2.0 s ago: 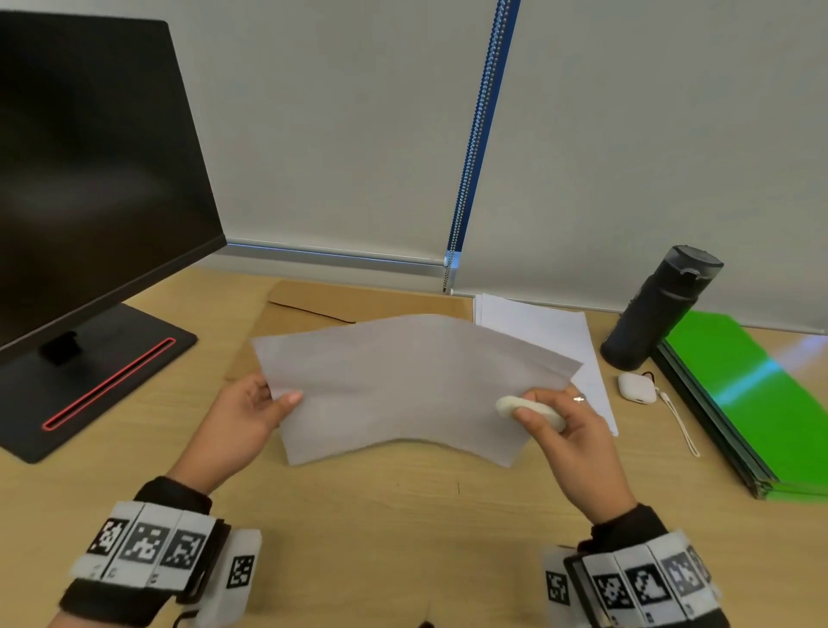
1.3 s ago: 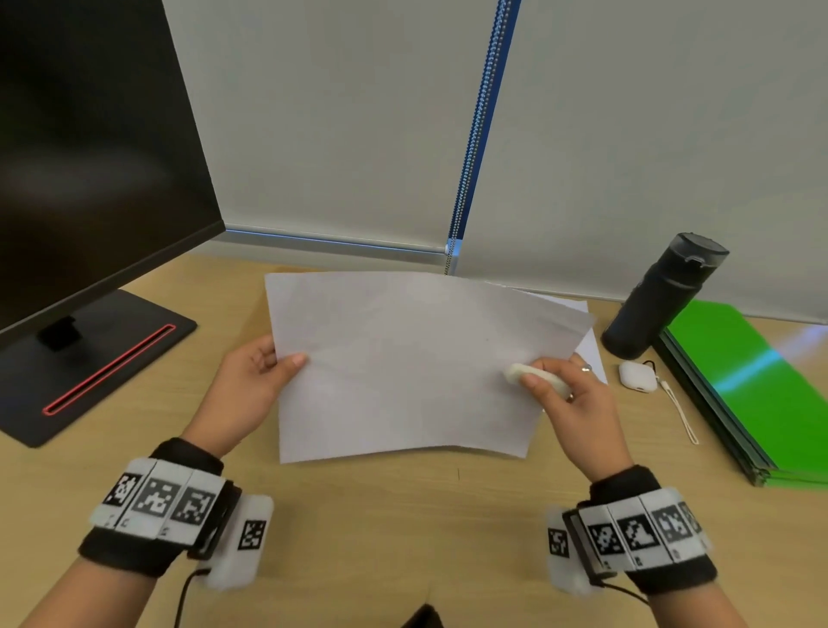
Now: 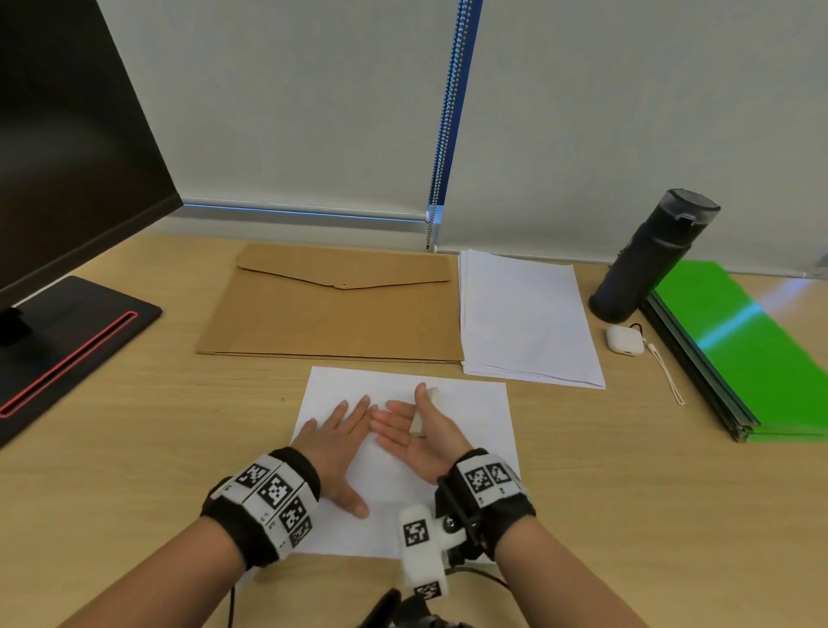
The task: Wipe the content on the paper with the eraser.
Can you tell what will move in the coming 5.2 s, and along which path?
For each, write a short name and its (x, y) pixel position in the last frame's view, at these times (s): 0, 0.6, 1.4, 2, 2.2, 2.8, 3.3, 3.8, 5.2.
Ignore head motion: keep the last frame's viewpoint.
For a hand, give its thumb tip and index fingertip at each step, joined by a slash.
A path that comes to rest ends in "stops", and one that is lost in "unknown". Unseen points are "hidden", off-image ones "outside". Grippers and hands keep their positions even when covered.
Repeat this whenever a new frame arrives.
white eraser: (430, 399) (558, 397) (463, 437) (462, 407) (468, 437) (508, 423) (474, 431) (497, 429) (496, 432)
left hand: (363, 518)/(372, 406) (382, 486)/(384, 394) (448, 475)/(442, 391) (443, 487)/(442, 392) (443, 488)/(442, 393) (442, 486)/(442, 394) (444, 495)/(463, 406) (464, 496)/(475, 420) (464, 503)/(468, 408)
right hand: (419, 381)/(391, 405) (536, 384)/(525, 401) (456, 435)/(459, 431) (453, 407)/(451, 399) (456, 438)/(457, 432) (490, 425)/(492, 420) (471, 424)/(471, 421) (484, 428)/(482, 426) (486, 427)/(488, 424)

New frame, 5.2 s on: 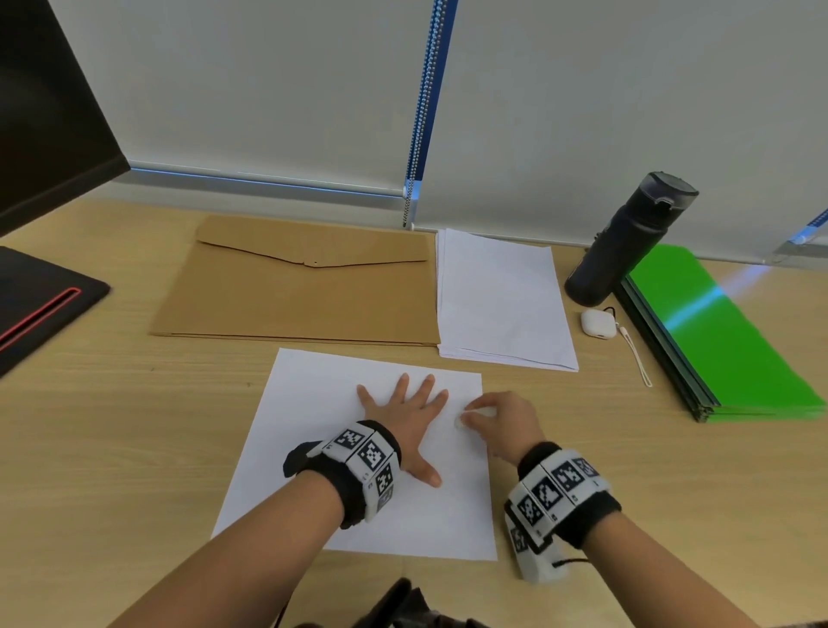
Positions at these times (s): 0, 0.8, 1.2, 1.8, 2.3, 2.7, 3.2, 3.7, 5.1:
white eraser: (471, 416) (461, 453) (464, 457) (474, 455) (477, 444) (477, 463) (474, 431) (466, 398) (451, 411)
right hand: (461, 411)/(463, 408) (450, 447)/(451, 442) (450, 450)/(450, 446) (461, 450)/(461, 446) (470, 440)/(471, 440) (470, 461)/(464, 451) (466, 429)/(462, 424) (458, 394)/(459, 395) (451, 401)/(451, 410)

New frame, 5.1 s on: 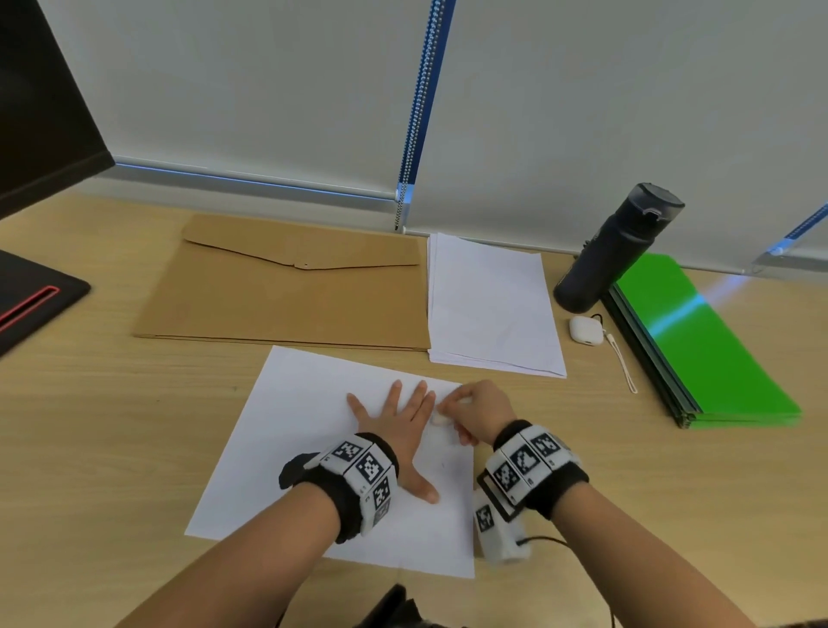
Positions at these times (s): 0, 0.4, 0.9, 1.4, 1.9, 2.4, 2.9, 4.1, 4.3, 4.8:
white eraser: (441, 417) (448, 410) (448, 418) (447, 444) (435, 433) (456, 469) (465, 452) (467, 411) (455, 440) (451, 412)
left hand: (433, 503)/(429, 395) (432, 503)/(428, 395) (433, 504)/(427, 395) (433, 503)/(430, 396) (434, 503)/(429, 387) (442, 491)/(442, 404) (443, 490)/(438, 393) (442, 491)/(431, 390) (447, 475)/(433, 390) (446, 459)/(428, 380)
right hand: (441, 407)/(441, 416) (448, 398)/(448, 409) (450, 407)/(448, 414) (449, 435)/(449, 439) (436, 420)/(435, 429) (448, 456)/(451, 463) (458, 436)/(461, 445) (466, 402)/(466, 411) (456, 425)/(458, 433) (452, 397)/(454, 406)

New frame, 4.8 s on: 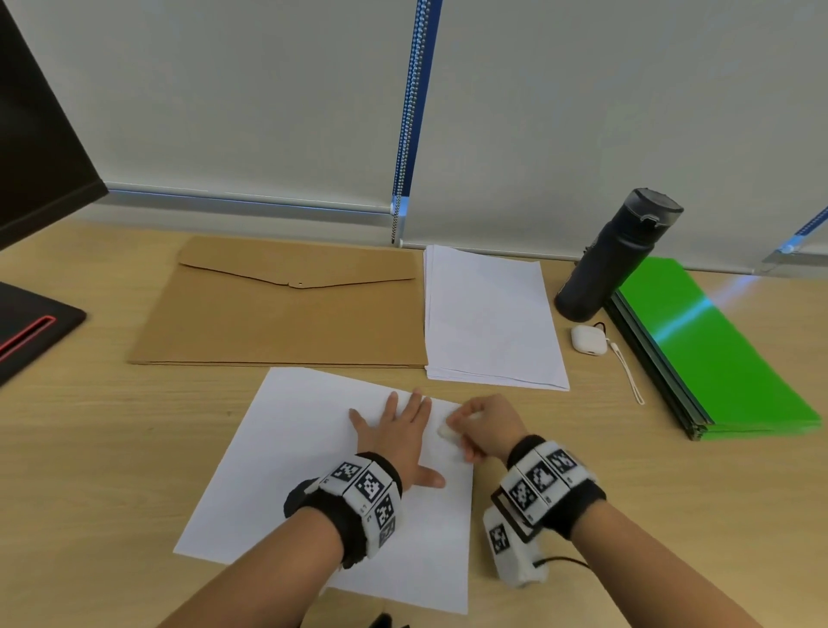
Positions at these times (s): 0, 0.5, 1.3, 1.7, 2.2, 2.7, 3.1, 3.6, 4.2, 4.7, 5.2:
white eraser: (449, 431) (454, 419) (466, 414) (462, 421) (467, 430) (465, 403) (470, 403) (472, 405) (483, 436) (454, 411) (445, 398)
left hand: (445, 481)/(426, 398) (443, 486)/(426, 399) (443, 487)/(440, 403) (442, 487)/(444, 400) (442, 486)/(443, 400) (442, 484)/(443, 398) (442, 484)/(443, 398) (441, 485)/(443, 398) (443, 486)/(442, 399) (435, 465)/(425, 392) (434, 473)/(424, 395)
right hand: (450, 416)/(452, 426) (452, 417)/(446, 410) (455, 413)/(450, 408) (457, 416)/(451, 411) (460, 426)/(455, 423) (461, 400)/(456, 399) (464, 401)/(459, 402) (465, 402)/(461, 400) (478, 429)/(471, 431) (445, 408)/(445, 405) (440, 397)/(438, 394)

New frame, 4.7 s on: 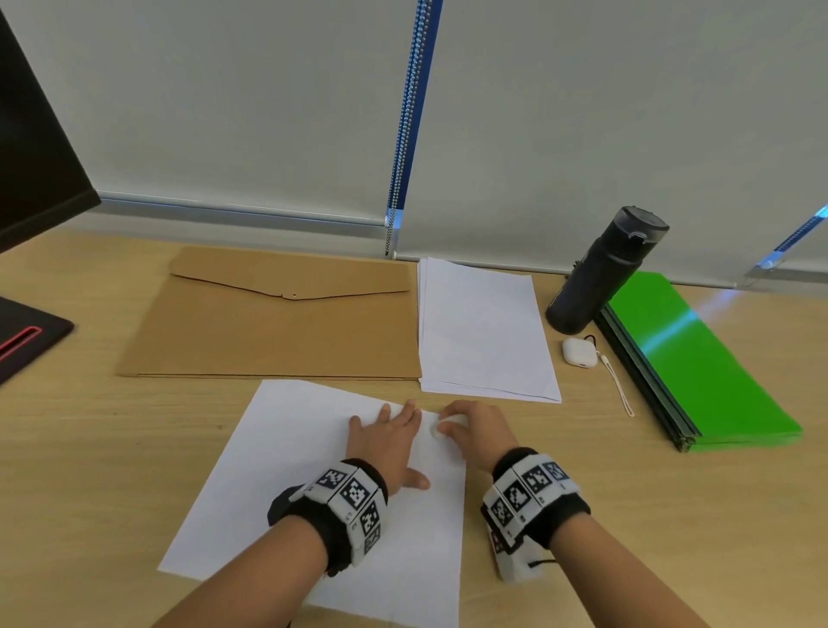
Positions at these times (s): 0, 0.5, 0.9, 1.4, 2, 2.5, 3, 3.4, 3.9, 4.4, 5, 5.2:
white eraser: (448, 425) (439, 411) (438, 418) (504, 424) (491, 423) (370, 454) (410, 460) (503, 427) (513, 418) (439, 493) (442, 512) (438, 504)
left hand: (429, 479)/(419, 405) (428, 487)/(417, 408) (429, 488)/(417, 408) (409, 435)/(396, 411) (325, 465)/(326, 427) (294, 543)/(307, 420) (296, 543)/(308, 421) (299, 552)/(305, 430) (308, 553)/(301, 432) (411, 587)/(426, 459) stops
right hand: (439, 421)/(438, 418) (434, 411)/(432, 407) (433, 412)/(431, 410) (500, 418)/(494, 430) (499, 407)/(480, 427) (373, 431)/(360, 461) (417, 436)/(405, 464) (506, 414)/(484, 417) (516, 404)/(499, 412) (440, 491)/(433, 479) (438, 511)/(429, 493) (439, 503)/(430, 490)

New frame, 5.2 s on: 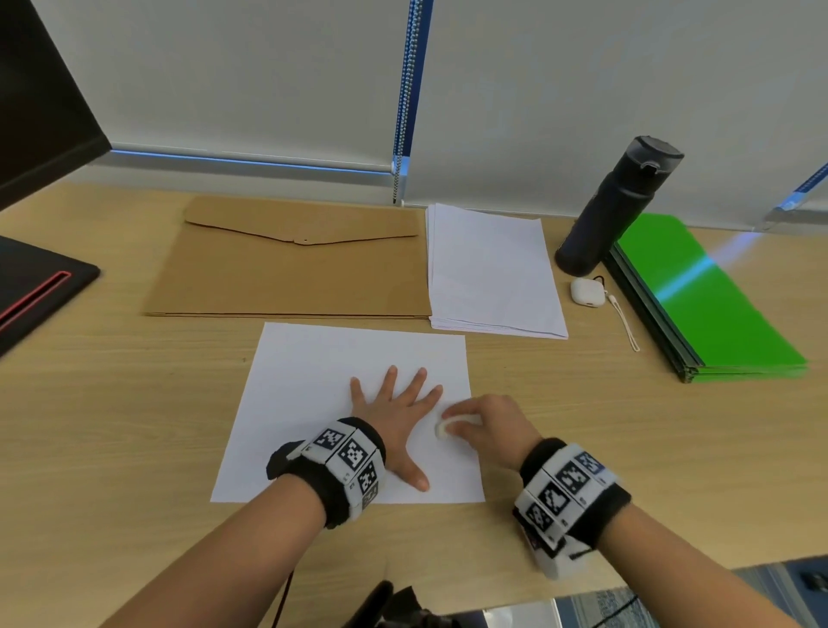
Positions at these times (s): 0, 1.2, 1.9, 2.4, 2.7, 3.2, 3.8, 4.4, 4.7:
white eraser: (449, 425) (442, 431) (451, 423) (458, 449) (464, 450) (458, 449) (447, 454) (429, 451) (440, 472)
left hand: (423, 492)/(437, 387) (419, 494)/(438, 387) (417, 497)/(448, 398) stops
right hand: (450, 423)/(441, 414) (439, 428)/(427, 420) (450, 419)/(443, 409) (456, 442)/(447, 435) (461, 443)/(451, 435) (456, 435)/(449, 437) (438, 447)/(428, 444) (428, 446)/(417, 451) (436, 456)/(424, 457)

